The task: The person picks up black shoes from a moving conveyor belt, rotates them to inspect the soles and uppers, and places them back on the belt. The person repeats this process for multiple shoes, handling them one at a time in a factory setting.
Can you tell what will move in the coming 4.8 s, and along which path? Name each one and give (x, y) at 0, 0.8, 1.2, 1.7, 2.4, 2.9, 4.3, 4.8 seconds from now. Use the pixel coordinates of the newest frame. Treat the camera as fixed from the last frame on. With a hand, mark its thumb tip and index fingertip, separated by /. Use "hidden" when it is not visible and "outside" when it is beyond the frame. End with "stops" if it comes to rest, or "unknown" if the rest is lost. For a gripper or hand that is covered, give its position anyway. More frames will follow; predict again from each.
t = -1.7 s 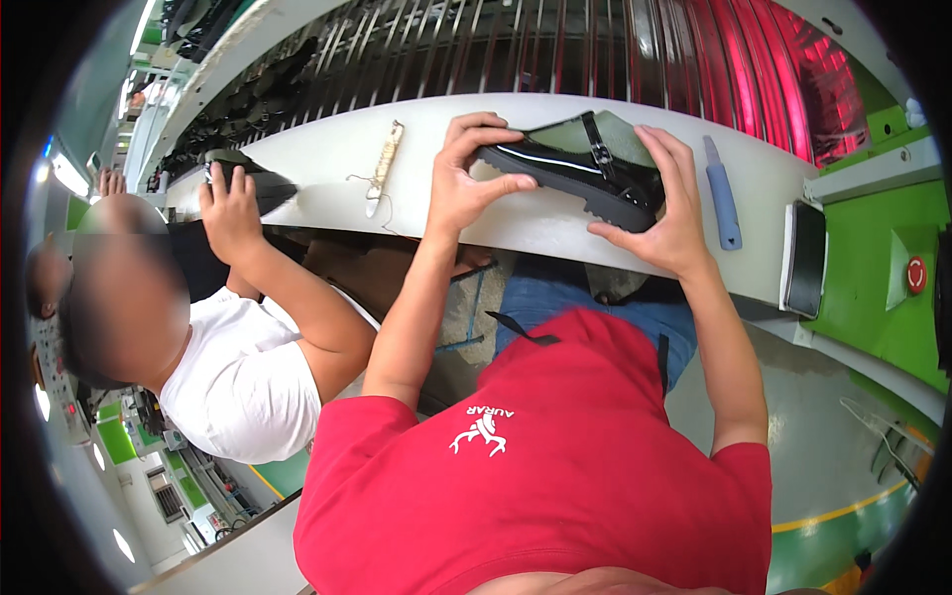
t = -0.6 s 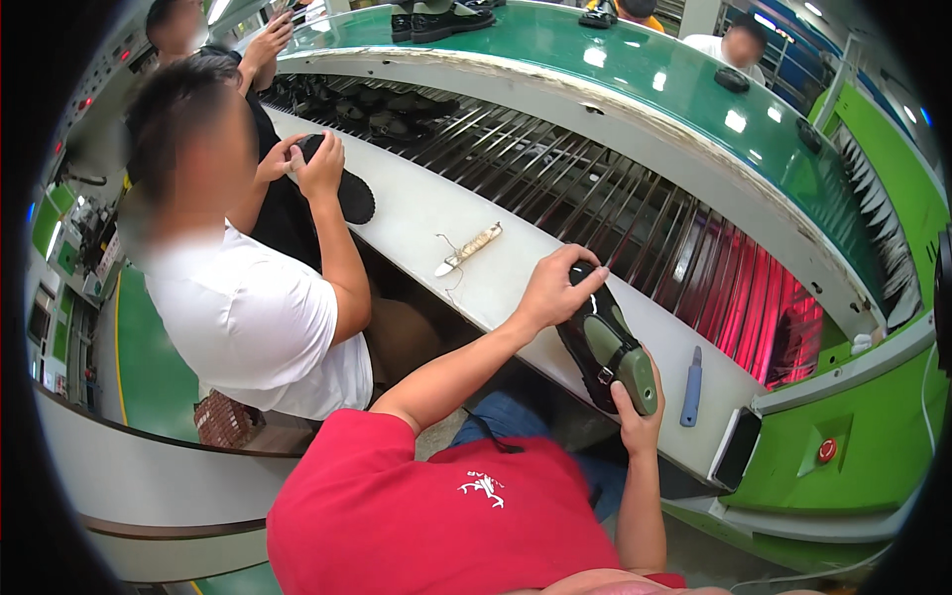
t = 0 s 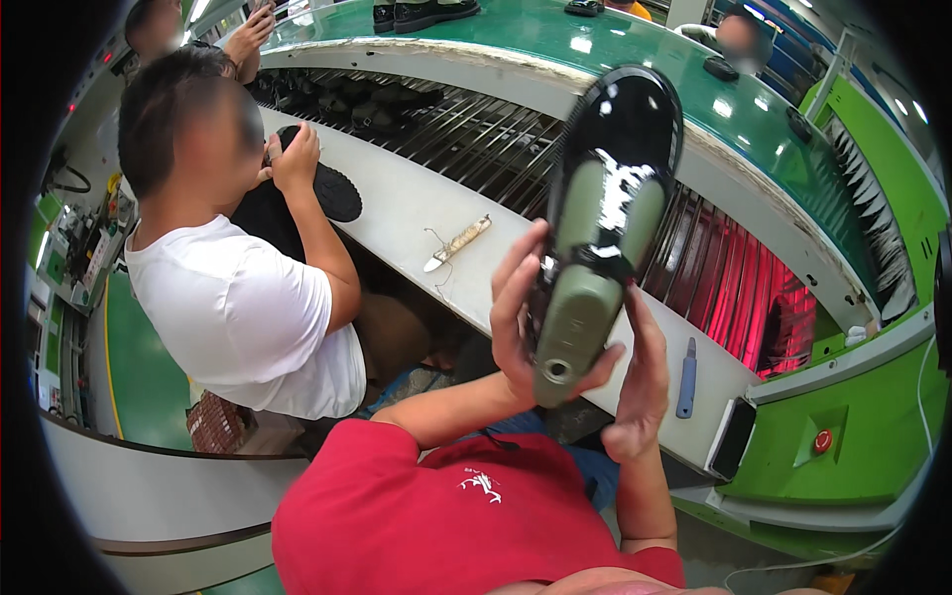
black strap shoe with sole on green last: (607, 223) outside (461, 15) outside (474, 14) stops
black rubber sole: hidden hidden hidden hidden hidden hidden (872, 227) (824, 161)
left hand: (618, 349)/(536, 254) outside (474, 40)/(441, 27) outside (629, 215)/(637, 208) (626, 418)/(628, 405) (589, 347)/(583, 340) (587, 341)/(587, 325)
right hand: (602, 423)/(645, 316) (567, 366)/(590, 326) (571, 364)/(592, 327) (578, 364)/(598, 330) (568, 360)/(586, 332) (576, 380)/(585, 354) (858, 239)/(880, 245) (862, 217)/(867, 200)

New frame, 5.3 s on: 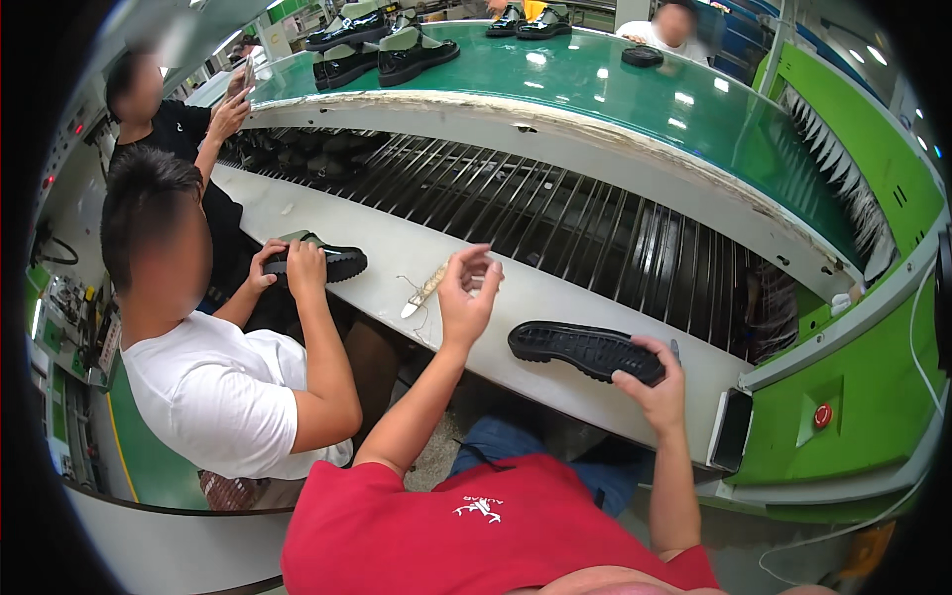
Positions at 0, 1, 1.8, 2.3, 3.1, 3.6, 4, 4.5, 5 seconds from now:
black rubber sole: (586, 351) (338, 49) (470, 64) (587, 334) (333, 97) (344, 36) (437, 52) (431, 122) (204, 63)
left hand: (498, 266)/(487, 247) (352, 61)/(328, 58) (475, 129)/(446, 95) (584, 381)/(572, 342) (372, 128)/(337, 121) (360, 39)/(338, 41) (454, 95)/(424, 65) (451, 175)/(420, 148) (236, 61)/(208, 73)
right hand: (615, 379)/(635, 339) (553, 357)/(567, 320) (561, 342)/(569, 318) (618, 337)/(592, 319) (594, 338)/(583, 329) (572, 348)/(566, 343) (571, 339)/(566, 340) (569, 341)/(568, 344) (570, 344)/(570, 349)

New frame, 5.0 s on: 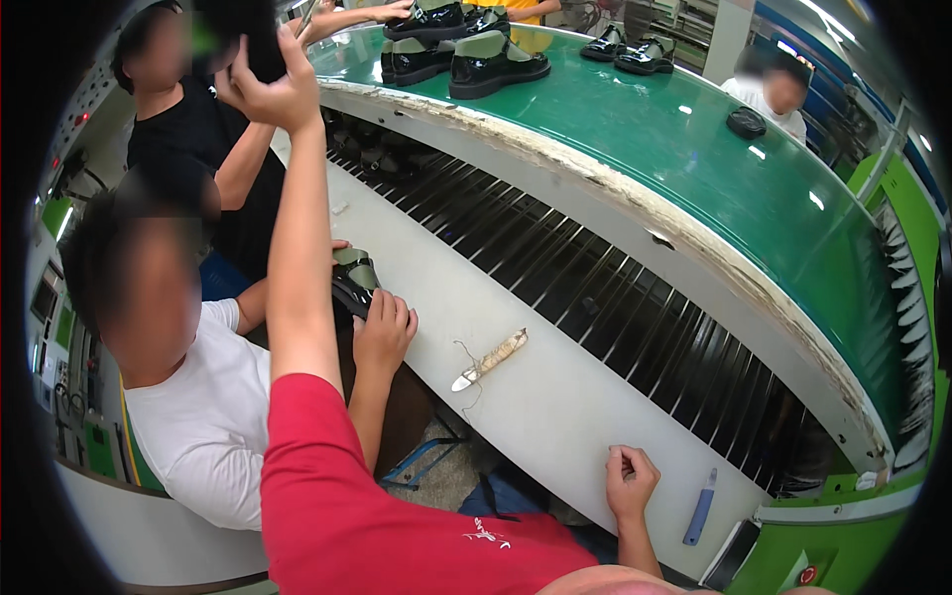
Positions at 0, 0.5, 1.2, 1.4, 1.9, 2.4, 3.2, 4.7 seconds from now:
black rubber sole: (245, 30) (431, 96) (665, 364) (704, 430) (639, 494) (662, 515) (660, 514) (621, 445)
left hand: (288, 33)/(251, 43) (439, 136)/(417, 131) (658, 453)/(629, 394) (675, 481)/(665, 449) (635, 533)/(649, 502) (676, 537)/(690, 507) (696, 509)/(708, 489) (648, 390)/(644, 378)
right hand: (617, 450)/(615, 453) (618, 444)/(615, 445) (693, 546)/(719, 466) (729, 527)/(764, 459) (658, 545)/(657, 511) (694, 546)/(692, 512) (712, 514)/(709, 490) (769, 407)/(774, 402)

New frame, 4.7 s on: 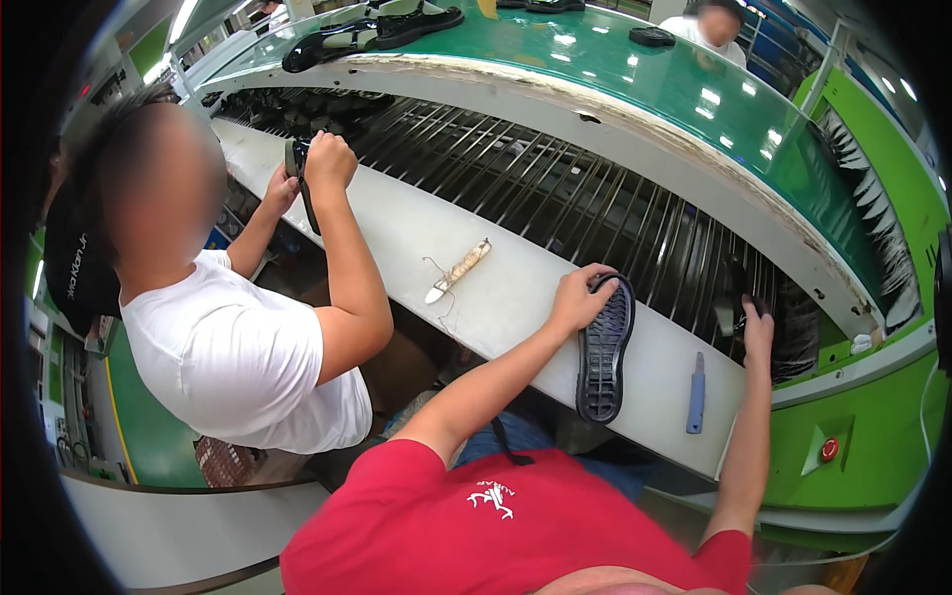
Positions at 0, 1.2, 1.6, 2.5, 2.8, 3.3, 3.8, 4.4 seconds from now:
black rubber sole: (604, 347) (602, 355) (609, 342) (628, 379) (643, 347) (612, 322) (675, 361) (665, 373)
glossy black shoe upper on green last: (730, 305) (680, 349) (688, 336) (670, 334) (756, 368) stops
left hand: (617, 283)/(612, 275) (673, 276)/(669, 261) (626, 268)/(623, 261) (634, 415)/(643, 399) (634, 348)/(641, 332) (615, 319)/(614, 301) (677, 348)/(674, 308) (666, 313)/(669, 294)
right hand: (744, 297)/(749, 296) (646, 396)/(699, 375) (660, 378)/(704, 362) (673, 345)/(692, 328) (804, 469)/(822, 458) (605, 345)/(623, 275) (686, 351)/(716, 327) (696, 360)/(714, 339)

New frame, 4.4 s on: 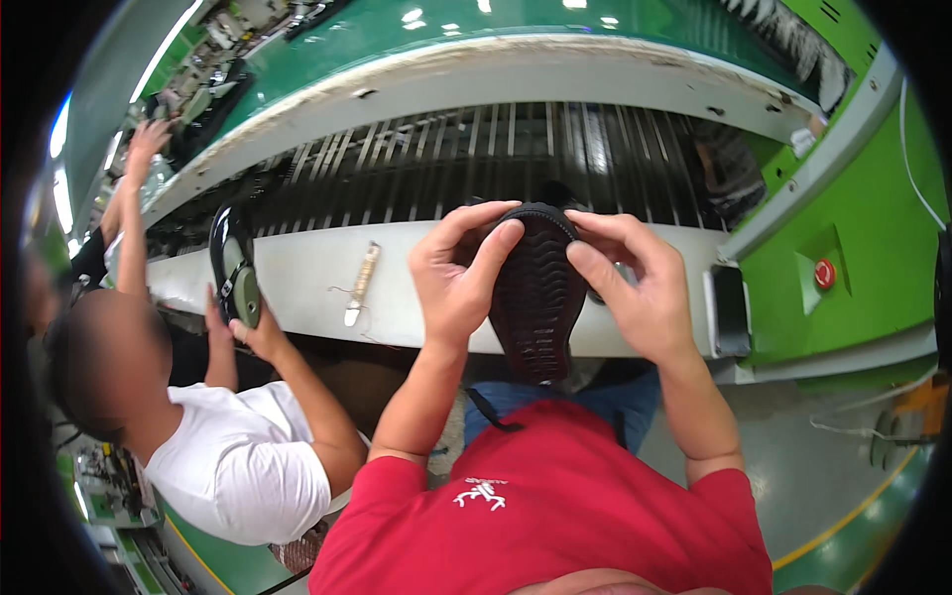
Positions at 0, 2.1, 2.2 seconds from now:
black rubber sole: (534, 290) (513, 266) (513, 266)
glossy black shoe upper on green last: (573, 211) (609, 241) (612, 239)
left hand: (515, 226)/(510, 205) (492, 197)/(485, 184) (497, 199)/(487, 184)
right hand: (565, 258)/(577, 225) (606, 296)/(645, 247) (608, 300)/(648, 251)

